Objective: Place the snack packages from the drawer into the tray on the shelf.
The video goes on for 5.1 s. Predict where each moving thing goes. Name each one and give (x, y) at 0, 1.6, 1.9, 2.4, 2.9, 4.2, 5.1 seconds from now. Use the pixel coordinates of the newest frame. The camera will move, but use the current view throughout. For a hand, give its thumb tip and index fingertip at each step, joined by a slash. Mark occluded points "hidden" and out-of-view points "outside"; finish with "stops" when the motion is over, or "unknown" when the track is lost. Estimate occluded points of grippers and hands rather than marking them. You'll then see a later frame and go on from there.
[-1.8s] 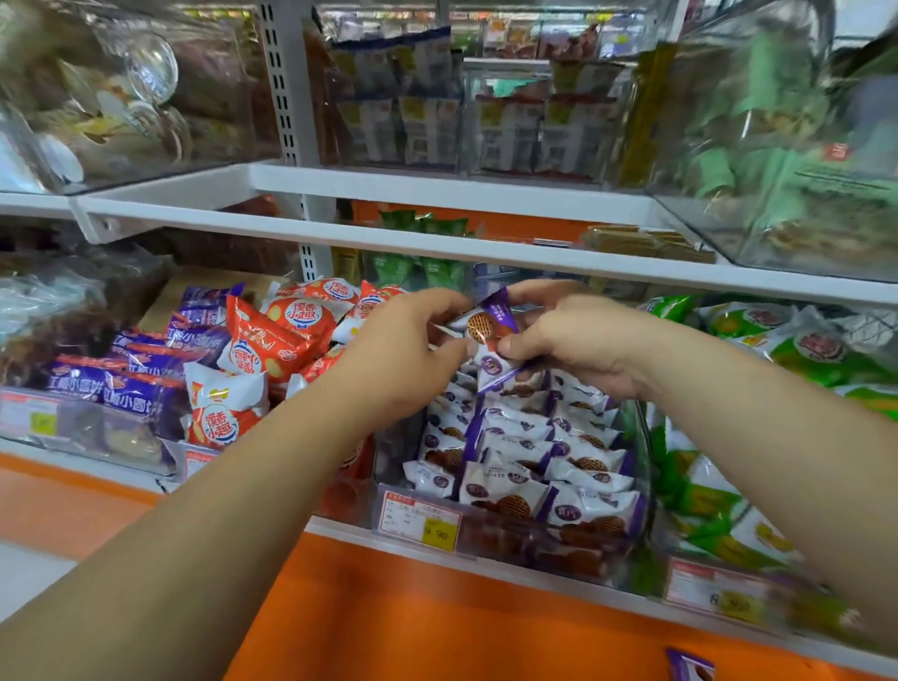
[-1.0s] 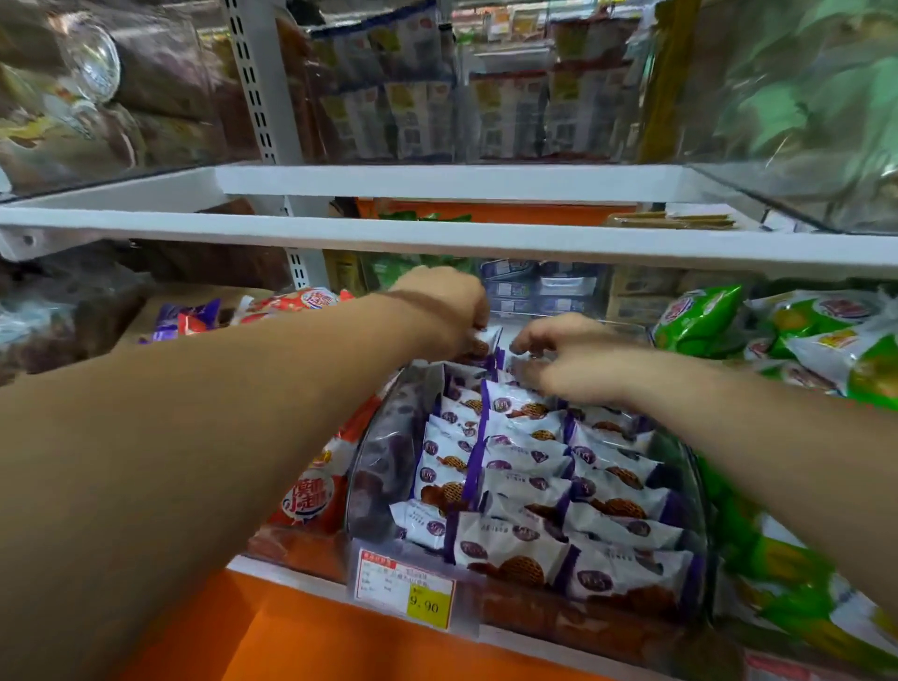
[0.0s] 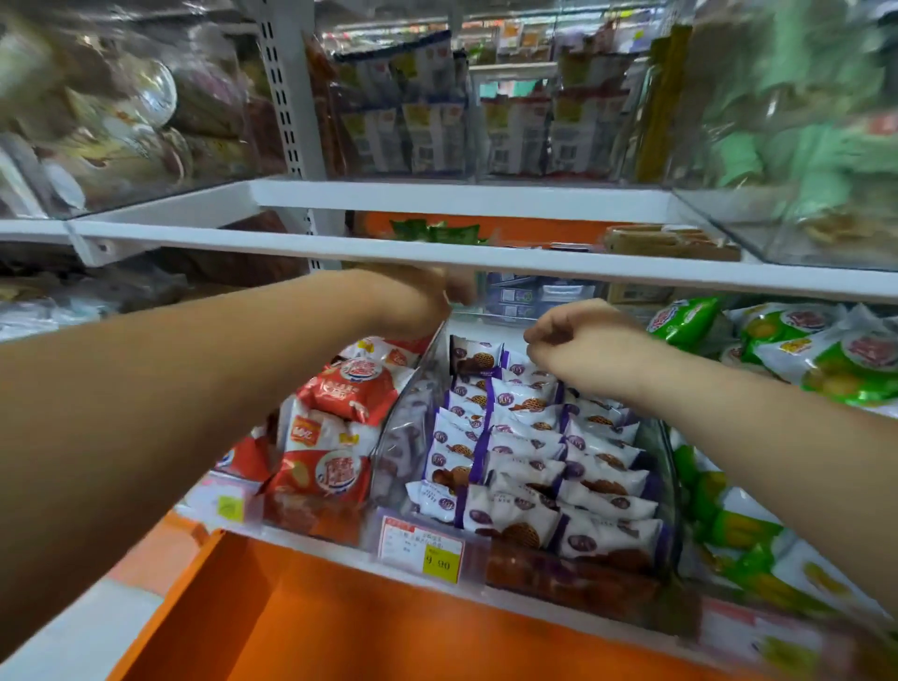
bunch of purple and white snack packets: hidden outside outside outside outside (561, 416) hidden
left hand: (447, 302)/(478, 308) outside outside outside outside (514, 443)/(512, 430) (480, 416)/(471, 376)
right hand: (530, 343)/(519, 344) outside outside outside outside (594, 389)/(609, 338) (546, 421)/(554, 375)

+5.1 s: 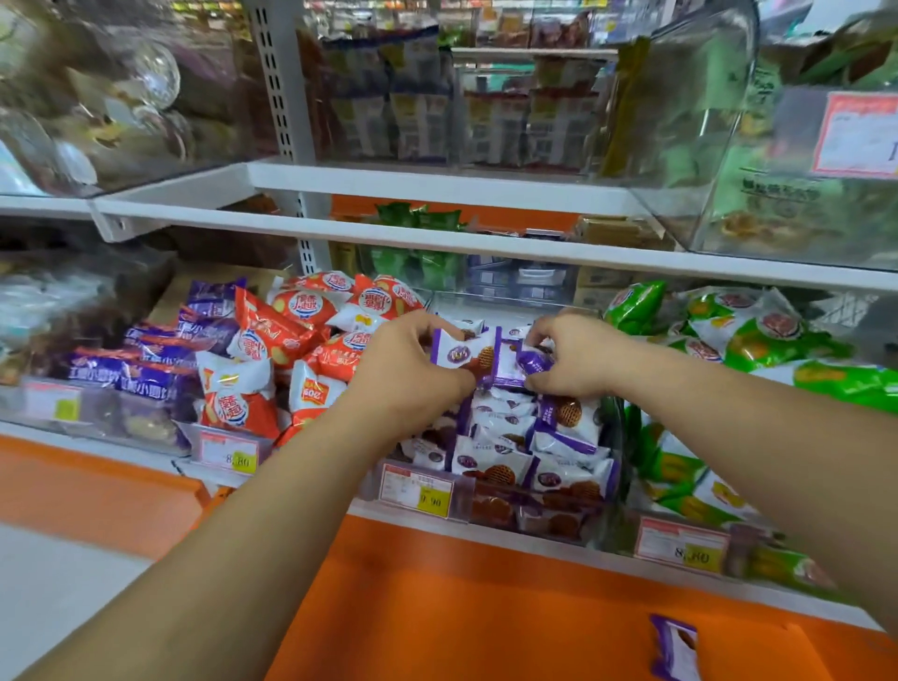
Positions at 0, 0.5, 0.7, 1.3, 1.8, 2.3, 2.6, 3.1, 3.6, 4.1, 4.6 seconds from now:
purple and white snack packet: (463, 352) (445, 311) (466, 312) (465, 343) (462, 324) hidden hidden hidden hidden hidden hidden
purple and white snack packet: (522, 362) (500, 311) (524, 310) (523, 300) (512, 300) (476, 296) (479, 300) (481, 301) (466, 286) (466, 340) (464, 347)
left hand: (469, 378)/(462, 345) (453, 313)/(442, 287) (469, 319)/(473, 302) (464, 348)/(464, 331) (464, 301)/(476, 285) (478, 293)/(485, 283) (471, 292)/(495, 290) (476, 291)/(478, 300) (479, 288)/(480, 287) (452, 341)/(473, 322) (448, 349)/(467, 335)
right hand: (523, 386)/(530, 347) (499, 304)/(519, 276) (503, 296)/(519, 273) (500, 312)/(513, 290) (519, 317)/(505, 301) (492, 315)/(479, 293) (480, 320)/(473, 278) (475, 325)/(474, 288) (485, 302)/(474, 289) (513, 328)/(509, 319) (496, 363)/(499, 340)

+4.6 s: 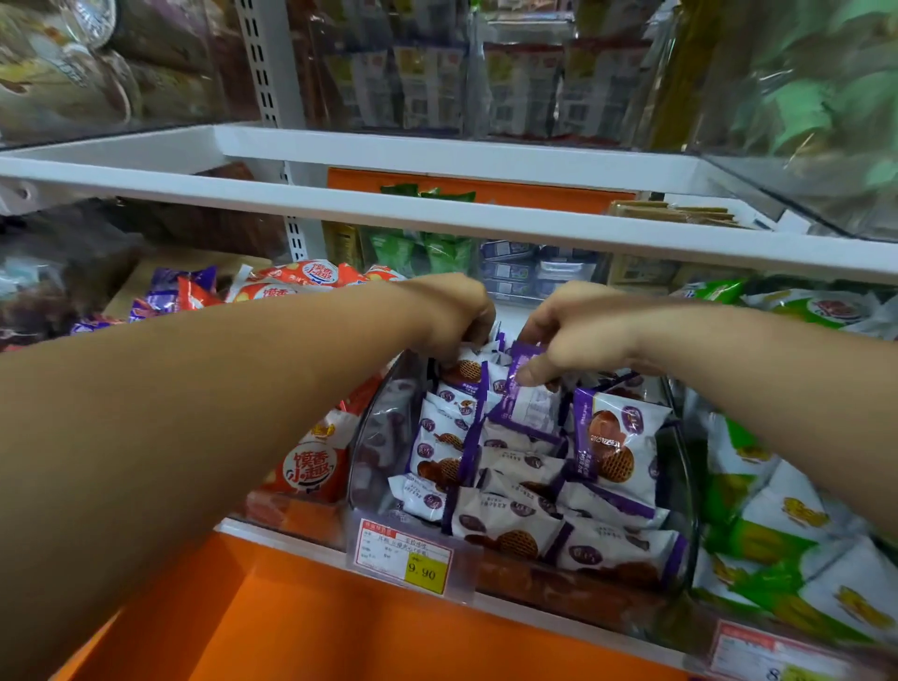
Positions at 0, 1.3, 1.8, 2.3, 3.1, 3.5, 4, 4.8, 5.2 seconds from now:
purple and white snack packet: (533, 393) (452, 311) (472, 363) (462, 388) hidden hidden hidden hidden hidden
purple and white snack packet: (617, 442) (617, 442) (617, 441) (592, 414) (462, 313) (457, 331) (448, 390) hidden hidden
purple and white snack packet: hidden hidden hidden hidden hidden hidden hidden (595, 425) (609, 393)
left hand: (454, 358)/(478, 341) (467, 330)/(438, 289) (468, 362)/(499, 325) (456, 388)/(461, 371) (472, 309)/(485, 277) (416, 329)/(430, 284) (409, 347)/(438, 325) (495, 506)/(503, 512) (481, 447)/(493, 453)
right hand: (514, 382)/(519, 350) (481, 334)/(481, 298) (577, 439)/(587, 419) (568, 377)/(597, 384) (473, 302)/(489, 277) (457, 333)/(466, 311) (437, 395)/(455, 377) (617, 435)/(602, 416) (602, 444)/(595, 342)

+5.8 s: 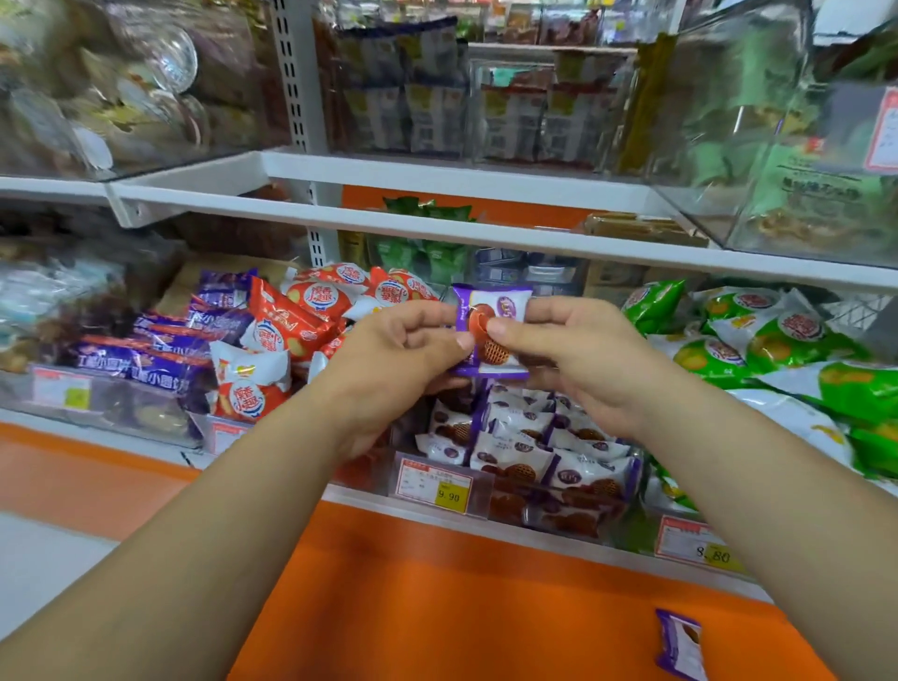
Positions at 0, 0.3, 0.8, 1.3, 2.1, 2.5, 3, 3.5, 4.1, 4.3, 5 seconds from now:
purple and white snack packet: (682, 644) (682, 644) (682, 644) (682, 644) (650, 663) (633, 673) hidden hidden hidden hidden hidden
purple and white snack packet: (491, 330) (456, 358) (449, 389) hidden hidden hidden hidden hidden hidden hidden hidden
left hand: (467, 339)/(478, 322) (405, 305)/(426, 284) (417, 335)/(440, 310) (475, 480)/(484, 486) outside outside outside outside outside outside outside
right hand: (485, 337)/(494, 322) (451, 365)/(468, 345) (448, 389)/(452, 373) (516, 410)/(523, 414) (631, 645)/(650, 620) (617, 679)/outside outside outside outside outside outside

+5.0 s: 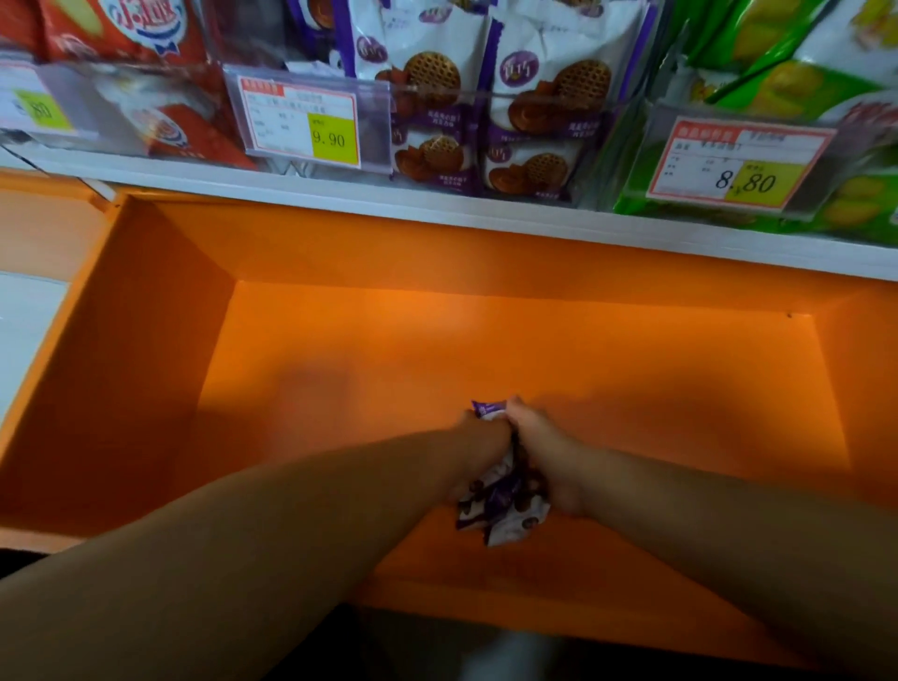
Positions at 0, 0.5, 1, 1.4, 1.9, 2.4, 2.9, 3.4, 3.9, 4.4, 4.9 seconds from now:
bunch of purple and white snack packets: (501, 480) (468, 409) hidden outside hidden hidden hidden hidden hidden hidden hidden
left hand: (514, 410)/(494, 427) (488, 284)/(481, 319) outside outside outside outside outside outside outside outside outside
right hand: (507, 390)/(496, 428) (465, 308)/(459, 321) unknown

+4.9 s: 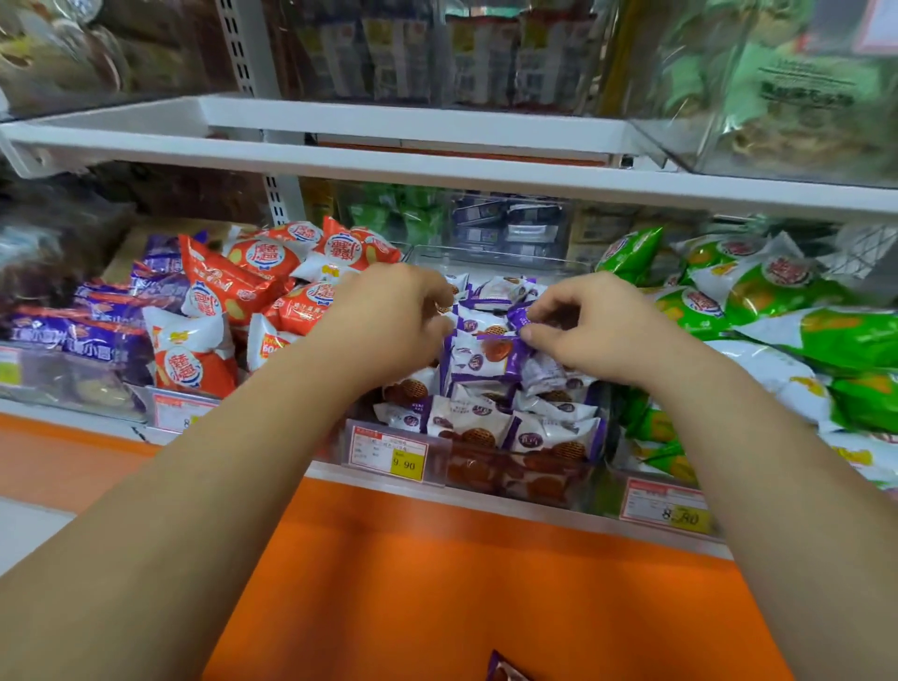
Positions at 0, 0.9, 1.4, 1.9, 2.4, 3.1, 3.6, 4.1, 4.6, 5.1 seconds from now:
purple and white snack packet: (469, 425) (469, 425) (469, 425) (479, 422) (462, 400) (473, 423) (481, 428) (463, 425) stops
purple and white snack packet: (554, 438) (554, 438) (554, 438) (546, 433) (540, 424) (534, 432) (543, 435) (549, 439) stops
purple and white snack packet: hidden hidden hidden hidden hidden hidden hidden (431, 347) (410, 318) (404, 315)
purple and white snack packet: hidden hidden hidden hidden hidden hidden (538, 373) (540, 361) (472, 305) (445, 317)
left hand: (452, 314)/(450, 309) (395, 377)/(423, 355) (402, 386)/(414, 378) (473, 432)/(482, 394) (460, 404)/(469, 373) (465, 432)/(466, 409) (480, 427)/(469, 421) (417, 330)/(447, 328) (414, 292)/(397, 341) (416, 320)/(403, 293)
right hand: (518, 331)/(529, 330) (490, 341)/(481, 349) (502, 404)/(513, 376) (528, 443)/(525, 402) (531, 429)/(547, 404) (539, 440)/(532, 400) (576, 427)/(552, 417) (536, 370)/(526, 333) (438, 332)/(453, 259) (449, 320)/(464, 312)

